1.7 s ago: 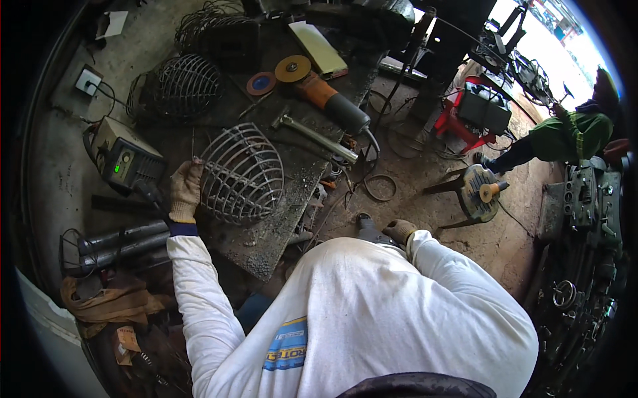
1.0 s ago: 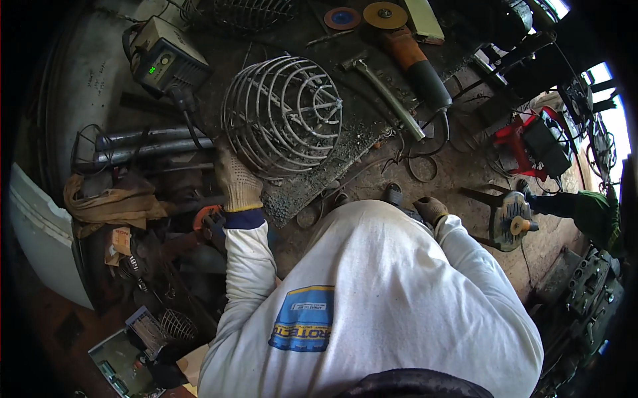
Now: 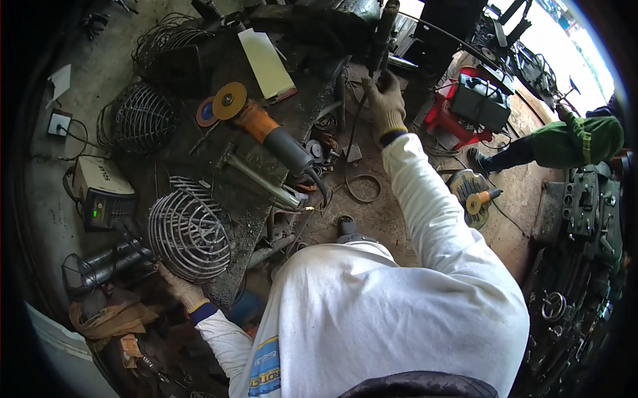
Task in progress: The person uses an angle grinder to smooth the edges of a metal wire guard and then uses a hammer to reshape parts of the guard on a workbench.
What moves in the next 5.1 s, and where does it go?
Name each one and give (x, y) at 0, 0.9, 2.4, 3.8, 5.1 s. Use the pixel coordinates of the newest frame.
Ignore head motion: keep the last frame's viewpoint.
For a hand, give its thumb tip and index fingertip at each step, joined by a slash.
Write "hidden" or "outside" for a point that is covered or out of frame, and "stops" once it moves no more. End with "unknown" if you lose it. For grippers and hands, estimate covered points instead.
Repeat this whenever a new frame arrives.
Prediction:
dome-shaped metal wire guard: (189, 235) (199, 229) (185, 237) (197, 215) (181, 231)
welding electrode holder with rod: (383, 38) (403, 67) (335, 300) (307, 322) (306, 294)
left hand: (174, 267)/(157, 260) (163, 262)/(168, 257) (139, 257)/(149, 245) (147, 212)/(153, 209) (143, 251)/(144, 248)
right hand: (368, 77)/(383, 74) (385, 49)/(394, 45) (345, 272)/(354, 249) (320, 286)/(327, 275) (322, 261)/(326, 257)

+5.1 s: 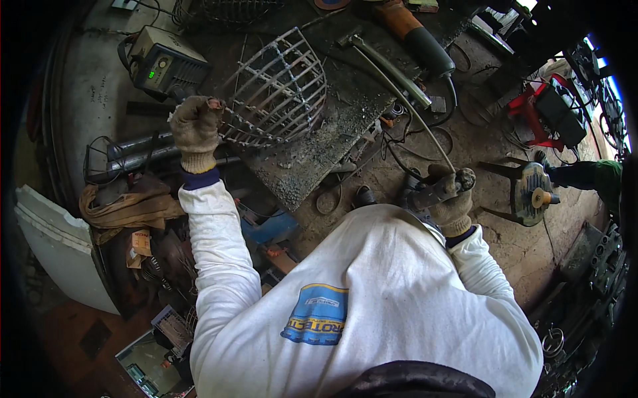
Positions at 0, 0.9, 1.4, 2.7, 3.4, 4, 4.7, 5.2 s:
dome-shaped metal wire guard: (273, 92) (268, 90) (284, 89) (287, 97) (282, 92) (283, 72) (238, 99) (276, 119)
welding electrode holder with rod: (441, 189) (434, 181) (434, 177) (426, 194) (427, 220) (426, 215) (436, 200) (475, 189)
left hand: (213, 102)/(212, 104) (232, 108)/(213, 93) (240, 79)/(225, 65) (251, 69)/(229, 61) (237, 57)/(229, 57) (250, 29)/(242, 40) (175, 82)/(179, 77) (229, 101)/(218, 106)
right hand: (427, 177)/(431, 174) (426, 174)/(426, 165) (422, 182)/(425, 162) (408, 196)/(420, 172) (403, 219)/(421, 200) (413, 209)/(424, 197) (423, 191)/(431, 187) (456, 187)/(467, 172)

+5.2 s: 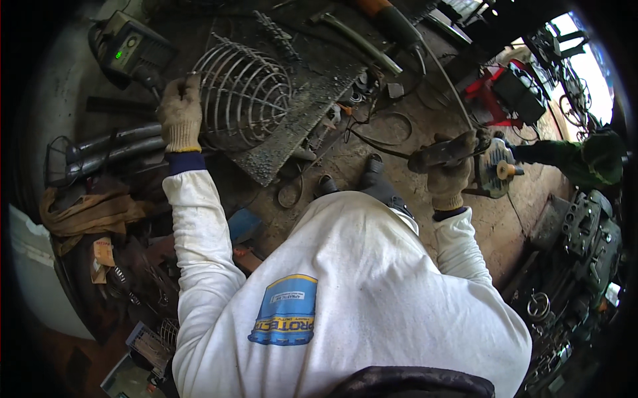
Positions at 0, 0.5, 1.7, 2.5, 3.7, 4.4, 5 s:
dome-shaped metal wire guard: (242, 97) (230, 90) (230, 90) (230, 90) (235, 96) (233, 83) (243, 89)
welding electrode holder with rod: (449, 151) (534, 157) (533, 140) (543, 136) (437, 194) (442, 187) (438, 179)
thin black cable with bare copper end: hidden (354, 76) outside (417, 39) stops
left hand: (197, 76)/(184, 84) (348, 66)/(349, 56) outside (377, 49)/(374, 32) (198, 78)/(193, 81) (177, 86)/(180, 80) (194, 77)/(200, 72)
right hand: (430, 152)/(438, 136) (512, 154)/(520, 142) (518, 139)/(527, 134) (528, 133)/(532, 127) (433, 188)/(430, 170) (431, 185)/(436, 164) (429, 184)/(428, 162)

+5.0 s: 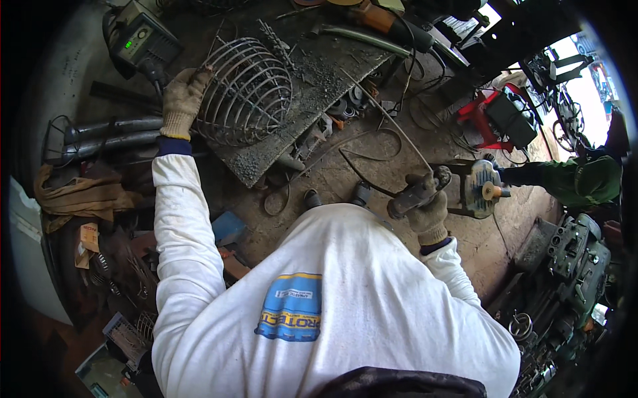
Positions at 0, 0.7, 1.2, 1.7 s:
welding electrode holder with rod: (419, 193) (405, 209) (372, 225) (381, 241)
left hand: (198, 74)/(204, 70) (206, 68)/(193, 70) (207, 60)/(197, 61) (195, 73)/(181, 72)
right hand: (410, 197)/(410, 177) (395, 202)/(400, 193) (359, 221)/(373, 200) (368, 237)/(383, 211)

